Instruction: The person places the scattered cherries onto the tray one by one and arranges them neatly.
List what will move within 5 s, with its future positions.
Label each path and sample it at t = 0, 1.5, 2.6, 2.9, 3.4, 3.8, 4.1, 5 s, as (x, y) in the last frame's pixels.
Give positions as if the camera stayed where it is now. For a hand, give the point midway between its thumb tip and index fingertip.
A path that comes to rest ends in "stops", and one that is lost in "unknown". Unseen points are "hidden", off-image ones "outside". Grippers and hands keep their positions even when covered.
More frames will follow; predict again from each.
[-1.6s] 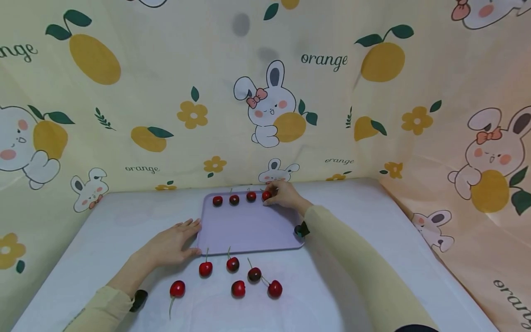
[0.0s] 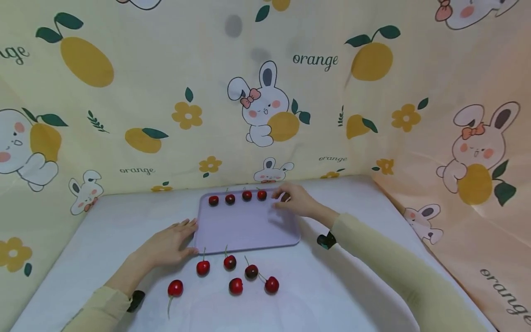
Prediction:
red cherry: (271, 286) (272, 286) (272, 283) (272, 275) (260, 255) (246, 244) (237, 234) (220, 221)
right hand: (277, 202) (278, 287) (277, 284) (277, 277) (265, 257) (252, 245) (243, 235) (226, 222)

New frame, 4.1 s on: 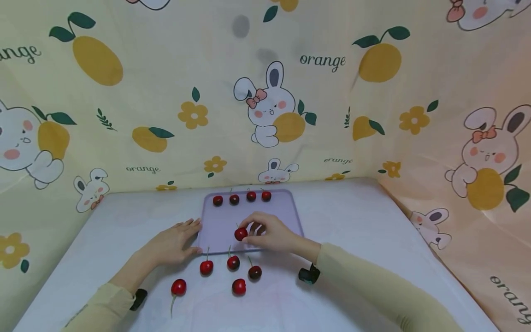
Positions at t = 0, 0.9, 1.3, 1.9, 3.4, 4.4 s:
red cherry: (241, 234) (224, 221) (221, 220) stops
right hand: (247, 235) (230, 222) (226, 220) (223, 220) (252, 228) (261, 272)

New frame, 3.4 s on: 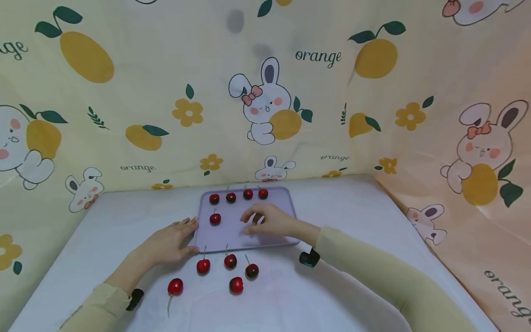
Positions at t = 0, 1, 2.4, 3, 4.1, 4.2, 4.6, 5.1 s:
dark red cherry: (251, 271) (252, 271) (253, 271) (246, 260) (232, 224) (232, 222) (230, 217) (230, 215)
right hand: (249, 226) (258, 270) (257, 273) (251, 261) (238, 226) (237, 225) (236, 219) (235, 217)

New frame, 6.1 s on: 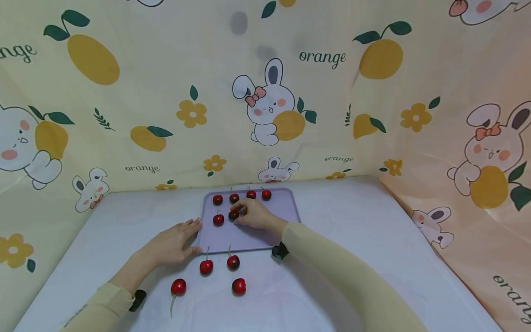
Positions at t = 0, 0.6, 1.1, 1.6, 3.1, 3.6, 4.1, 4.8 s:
red cherry: (233, 262) (233, 262) (233, 262) (233, 262) (232, 264) (232, 264) (232, 258) (237, 240)
right hand: (238, 217) (239, 216) (245, 219) (249, 243) (236, 266) (236, 266) (236, 260) (242, 243)

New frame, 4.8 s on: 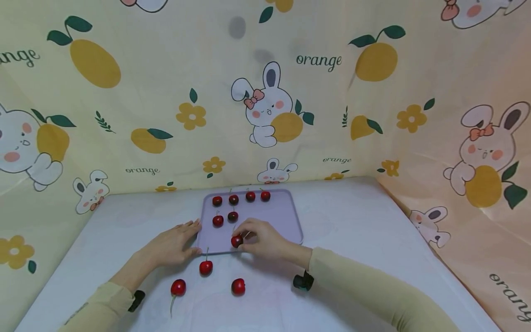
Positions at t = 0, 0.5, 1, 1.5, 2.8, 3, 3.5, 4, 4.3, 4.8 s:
red cherry: (236, 241) (242, 230) (244, 221) (247, 216) stops
right hand: (241, 243) (247, 231) (249, 222) (251, 216) (252, 213) (252, 213) (253, 224) (249, 254) (244, 271) (240, 288)

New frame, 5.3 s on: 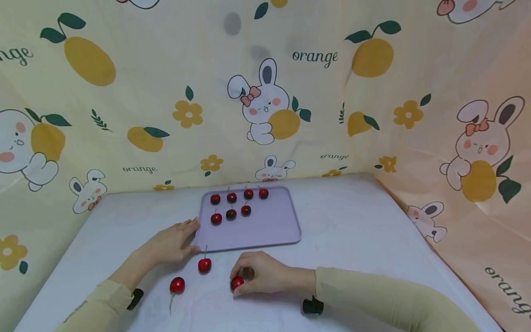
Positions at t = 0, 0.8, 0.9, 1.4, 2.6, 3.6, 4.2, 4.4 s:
red cherry: (237, 284) (238, 277) (238, 275) (243, 263) (243, 262) (265, 214) (264, 208) (266, 208)
right hand: (238, 287) (240, 278) (241, 276) (248, 259) (247, 262) (269, 215) (268, 206) (269, 207)

